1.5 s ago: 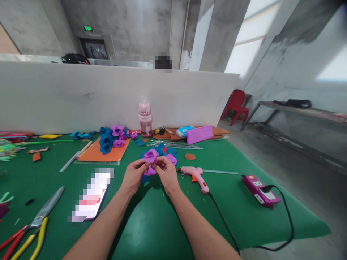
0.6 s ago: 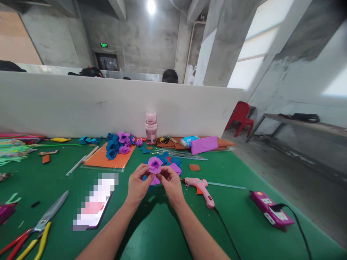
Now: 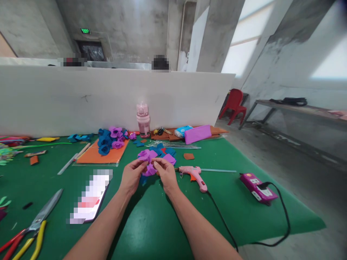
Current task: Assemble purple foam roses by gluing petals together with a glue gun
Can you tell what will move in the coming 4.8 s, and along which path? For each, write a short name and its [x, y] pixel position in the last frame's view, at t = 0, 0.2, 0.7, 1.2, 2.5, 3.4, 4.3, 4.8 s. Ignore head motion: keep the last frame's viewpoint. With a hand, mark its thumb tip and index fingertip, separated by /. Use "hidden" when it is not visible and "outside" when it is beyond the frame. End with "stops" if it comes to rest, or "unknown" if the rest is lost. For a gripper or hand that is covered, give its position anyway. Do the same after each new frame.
pink hot glue gun: [194, 174] [194, 174] [194, 174] [192, 175] [180, 172] [168, 170] stops
right hand: [153, 162]/[151, 160] [154, 162]/[152, 161] [188, 173]/[185, 170] [199, 184]/[203, 191] [179, 178]/[178, 174] [167, 175]/[165, 174] stops

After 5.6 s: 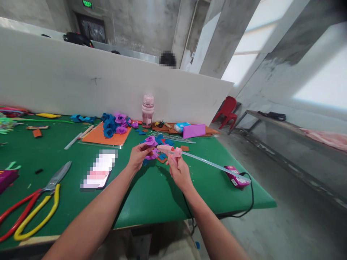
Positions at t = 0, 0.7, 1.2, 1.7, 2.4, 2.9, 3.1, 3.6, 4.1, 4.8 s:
pink hot glue gun: [172, 152] [169, 152] [169, 152] [169, 152] [169, 152] [182, 156] [186, 160] [186, 164] stops
right hand: [170, 159]/[167, 158] [167, 160]/[164, 158] [168, 159]/[164, 160] [167, 159]/[164, 159] [168, 159]/[166, 160] [178, 161]/[177, 160] [183, 165]/[185, 168] [187, 163]/[192, 167] [154, 146]/[151, 145] [154, 152]/[154, 145]

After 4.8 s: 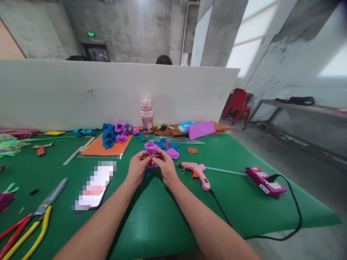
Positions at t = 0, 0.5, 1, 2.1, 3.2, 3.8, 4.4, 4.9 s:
left hand: [155, 155]/[154, 153] [154, 154]/[152, 154] [152, 154]/[151, 152] [149, 152]/[148, 152] [150, 152]/[149, 150] [149, 153]/[147, 151] [150, 153]/[148, 152] [153, 155]/[151, 155]

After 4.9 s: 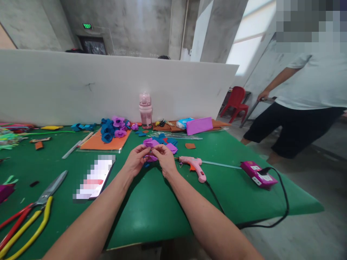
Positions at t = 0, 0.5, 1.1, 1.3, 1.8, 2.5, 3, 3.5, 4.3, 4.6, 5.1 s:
purple foam rose: [151, 144] [150, 145] [148, 145] [147, 146] [144, 148] [152, 147] [150, 148] [151, 148] [150, 145] [150, 146] [152, 143]
left hand: [151, 149]/[149, 148] [152, 148]/[150, 147] [143, 142]/[148, 144] [143, 142]/[147, 145] [143, 143]/[144, 147] [148, 146]/[146, 147] [145, 142]/[145, 149] [147, 144]/[146, 149] [142, 140]/[145, 147] [146, 143]/[144, 151] [149, 146]/[147, 149]
right hand: [152, 149]/[154, 149] [155, 146]/[156, 147] [153, 149]/[153, 147] [151, 150]/[153, 150] [148, 155]/[148, 152] [154, 151]/[152, 152] [155, 152]/[152, 152] [154, 153]/[152, 154] [152, 151]/[153, 152] stops

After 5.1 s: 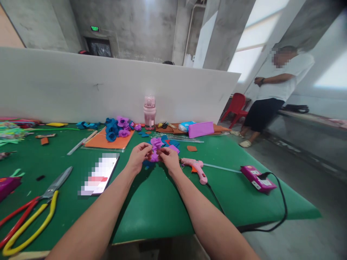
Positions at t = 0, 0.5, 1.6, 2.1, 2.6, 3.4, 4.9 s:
left hand: [154, 146]/[152, 149] [154, 150]/[151, 150] [145, 139]/[148, 144] [153, 143]/[152, 145] [151, 142]/[150, 146] [150, 143]/[147, 146] [149, 146]/[147, 146]

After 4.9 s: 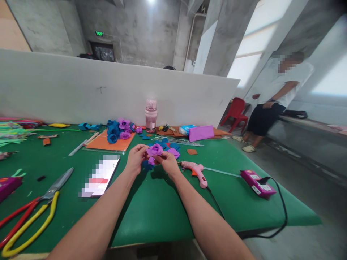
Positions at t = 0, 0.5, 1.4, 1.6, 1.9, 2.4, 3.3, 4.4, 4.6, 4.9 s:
left hand: [150, 148]/[148, 149] [158, 151]/[157, 150] [161, 154]/[155, 158] stops
right hand: [153, 156]/[153, 157] [156, 152]/[155, 154] [161, 150]/[160, 150] [163, 150]/[161, 151] [165, 150]/[163, 150] [162, 151]/[159, 148] [164, 152]/[161, 152] [167, 148]/[166, 146] [168, 148]/[168, 144] [167, 151]/[162, 147]

